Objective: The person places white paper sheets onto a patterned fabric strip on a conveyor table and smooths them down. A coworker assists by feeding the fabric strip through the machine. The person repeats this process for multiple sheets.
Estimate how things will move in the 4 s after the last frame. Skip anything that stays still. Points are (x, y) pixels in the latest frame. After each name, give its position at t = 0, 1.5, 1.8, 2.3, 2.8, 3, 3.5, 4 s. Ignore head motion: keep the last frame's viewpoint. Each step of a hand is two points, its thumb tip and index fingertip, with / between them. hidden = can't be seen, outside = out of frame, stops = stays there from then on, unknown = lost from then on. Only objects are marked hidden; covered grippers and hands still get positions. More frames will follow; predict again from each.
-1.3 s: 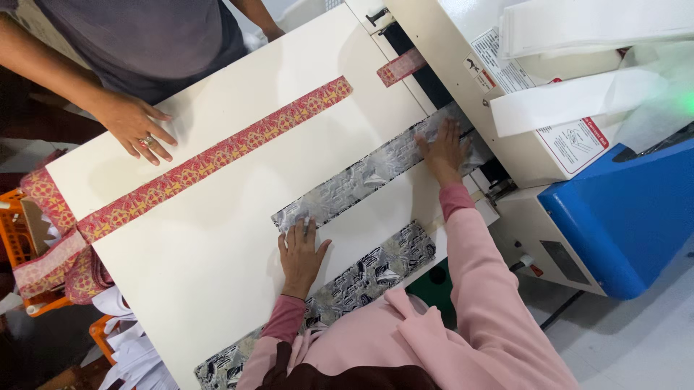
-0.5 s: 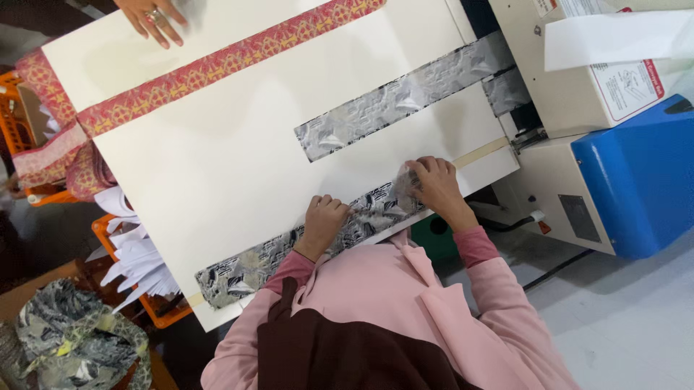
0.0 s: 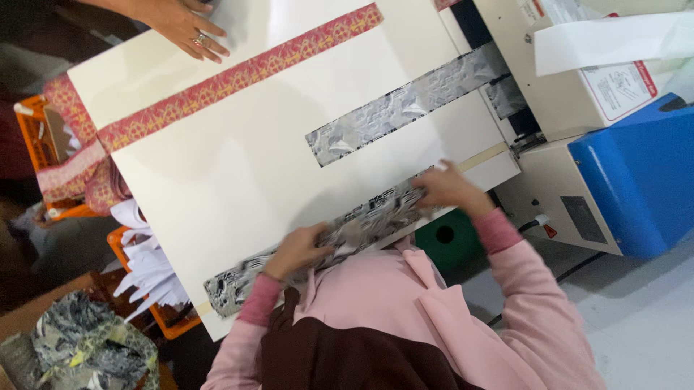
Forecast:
gray patterned fabric strip: (327, 238) (357, 191) stops
translucent white paper strip: hidden outside outside (667, 71) (522, 126) (474, 137) (300, 275) (279, 341)
left hand: (333, 250)/(330, 229) (420, 181)/(425, 145) (505, 169)/(521, 139) (531, 91)/(528, 88) (420, 167)/(413, 146) (342, 199)/(337, 171) (229, 374)/(227, 338) outside
right hand: (419, 209)/(414, 190) (673, 48)/outside outside (549, 103)/(546, 91) (555, 102)/(541, 88) (551, 106)/(545, 97) (382, 175)/(339, 207) (293, 248)/(258, 288)

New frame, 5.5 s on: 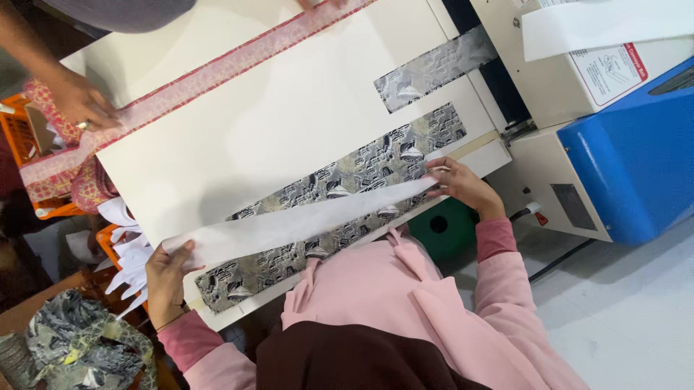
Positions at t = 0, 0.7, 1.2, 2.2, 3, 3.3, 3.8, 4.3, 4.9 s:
gray patterned fabric strip: (347, 177) (347, 177) (347, 177) (319, 160) (395, 128) (399, 125) (347, 136) stops
gray patterned fabric strip: (314, 244) (314, 244) (314, 244) (314, 244) (314, 244) (314, 244) (314, 244) (312, 233) (288, 230)
translucent white paper strip: (304, 221) (336, 171) (340, 163) (321, 161) (395, 129) (399, 126) (347, 136) stops
left hand: (190, 243)/(189, 236) (239, 228)/(232, 227) (238, 224)/(224, 217) (238, 223)/(220, 215) (327, 206)/(316, 185) (334, 201)/(324, 180) (334, 215)/(325, 204) (329, 218)/(325, 211) (326, 239)/(320, 236)
right hand: (435, 174)/(430, 168) (448, 120)/(463, 103) (452, 117)/(467, 97) (446, 112)/(457, 93) (441, 103)/(488, 87) (447, 99)/(495, 84) (417, 180)/(429, 166) (407, 184)/(418, 159) (379, 219)/(378, 203)

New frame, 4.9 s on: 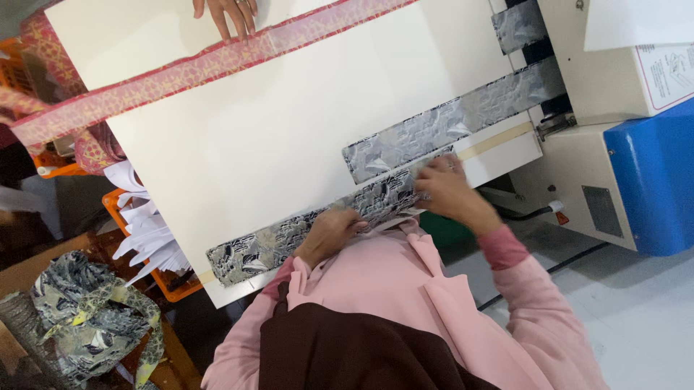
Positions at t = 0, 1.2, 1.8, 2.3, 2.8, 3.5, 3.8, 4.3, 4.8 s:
gray patterned fabric strip: (334, 214) (282, 144) stops
translucent white paper strip: hidden (639, 39) (602, 38) (605, 40) (609, 37) (608, 32) (641, 24) (631, 45) (681, 17)
left hand: (365, 224)/(358, 220) (202, 177)/(180, 160) (473, 33)/(459, 21) (468, 20)/(470, 12) (484, 15)/(490, 5) (487, 17)/(492, 7) (484, 4)/outside (465, 53)/(470, 35) (602, 101)/(643, 3)
right hand: (419, 208)/(418, 191) (431, 71)/(441, 60) (496, 59)/(511, 45) (487, 57)/(497, 47) (497, 37)/outside outside outside outside outside

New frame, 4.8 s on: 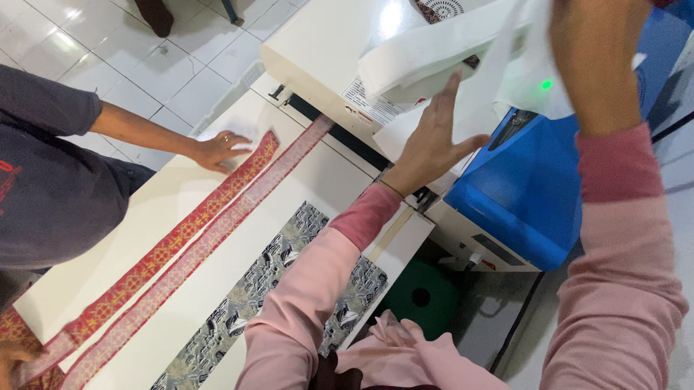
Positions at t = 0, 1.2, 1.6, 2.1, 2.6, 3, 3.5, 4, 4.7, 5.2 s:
gray patterned fabric strip: (241, 301) (241, 301) (241, 301) (241, 301) (241, 301) (241, 301) (241, 301) (241, 301) (237, 307) (291, 250)
translucent white paper strip: (499, 65) (398, 163) (273, 267) (275, 280) (275, 282) (283, 271) (285, 250) (278, 276) (267, 298) (305, 247)
left hand: (486, 137)/(457, 72) (292, 293)/(283, 284) (204, 363)/(199, 358) (211, 368)/(190, 370) (213, 377)/(185, 377) (210, 372)/(184, 375) (210, 350)/(183, 355) (206, 377)/(178, 382) outside (273, 344)/(252, 330)
right hand: (569, 10)/outside (490, 67)/(489, 62) (356, 162)/(355, 156) (351, 187)/(354, 165) (354, 181)/(352, 160) (360, 171)/(362, 152) (357, 159)/(360, 139) (354, 175)/(357, 154) (344, 206)/(343, 191) (341, 205)/(361, 172)

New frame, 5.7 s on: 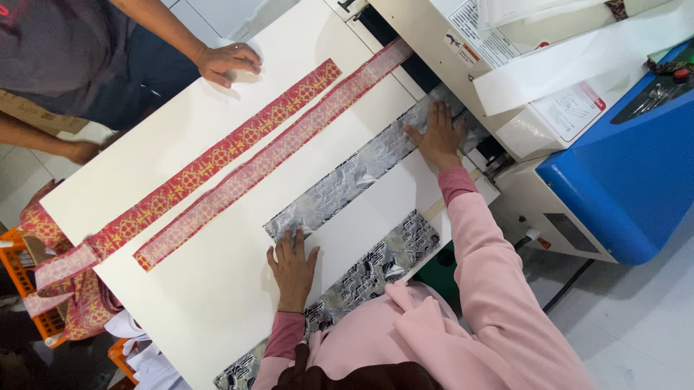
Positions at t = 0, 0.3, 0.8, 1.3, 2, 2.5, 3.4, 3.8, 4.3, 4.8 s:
gray patterned fabric strip: (363, 168) (367, 167) (384, 154) stops
gray patterned fabric strip: (336, 298) (336, 298) (336, 299) (335, 304) (331, 251) stops
translucent white paper strip: (363, 168) (367, 167) (384, 154) stops
translucent white paper strip: (548, 119) (548, 119) (548, 119) (548, 119) (548, 119) (548, 119) (541, 129) (426, 171) (322, 253) (319, 258)
left hand: (317, 248)/(298, 228) (324, 252)/(309, 236) (354, 274)/(346, 274) (350, 297)/(345, 284) (249, 307)/(238, 308) (288, 262)/(275, 248) (458, 178)/(455, 174) (301, 253)/(302, 248) (196, 341)/(186, 325) (213, 327)/(201, 324)
right hand: (403, 126)/(434, 98) (402, 142)/(426, 111) (391, 240)/(385, 227) (409, 254)/(403, 236) (407, 174)/(418, 165) (512, 119)/(517, 106) (538, 116)/(509, 108) (544, 64)/(538, 55) (458, 142)/(449, 128) (444, 177)/(441, 171)

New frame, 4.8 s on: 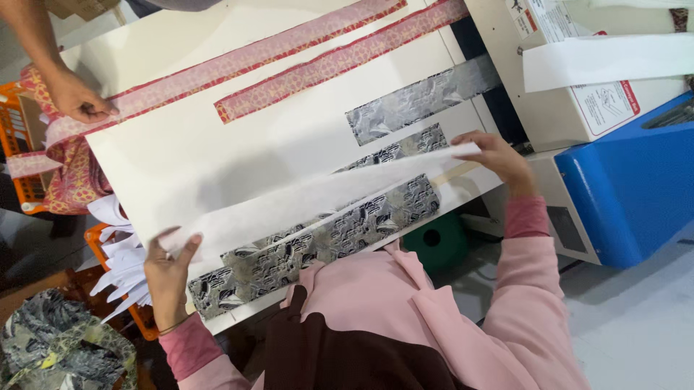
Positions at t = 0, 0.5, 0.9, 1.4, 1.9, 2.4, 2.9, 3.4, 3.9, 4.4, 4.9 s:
gray patterned fabric strip: (342, 202) (342, 202) (342, 202) (342, 202) (330, 188) (375, 173) (405, 162) (409, 158) stops
gray patterned fabric strip: (320, 244) (320, 244) (320, 244) (320, 244) (320, 244) (320, 244) (320, 244) (320, 244) (324, 247) (316, 246) (287, 182)
translucent white paper strip: (320, 195) (333, 192) (333, 190) (342, 176) (333, 188) (374, 175) (404, 162) (409, 158) stops
left hand: (196, 241)/(183, 235) (229, 240)/(220, 245) (232, 244)/(216, 238) (236, 235)/(214, 230) (231, 246)/(217, 238) (300, 234)/(292, 215) (337, 219)/(329, 198) (334, 233)/(327, 217) (335, 242)/(328, 235) (314, 268)/(310, 258) (188, 231)/(185, 233)
right hand: (456, 155)/(454, 150) (438, 145)/(447, 145) (446, 141)/(456, 141) (449, 128)/(461, 129) (441, 142)/(449, 130) (416, 151)/(453, 132) (446, 128)/(491, 118) (430, 173)/(439, 158) (400, 213)/(394, 186) (405, 231)/(403, 216) (384, 125)/(388, 117)

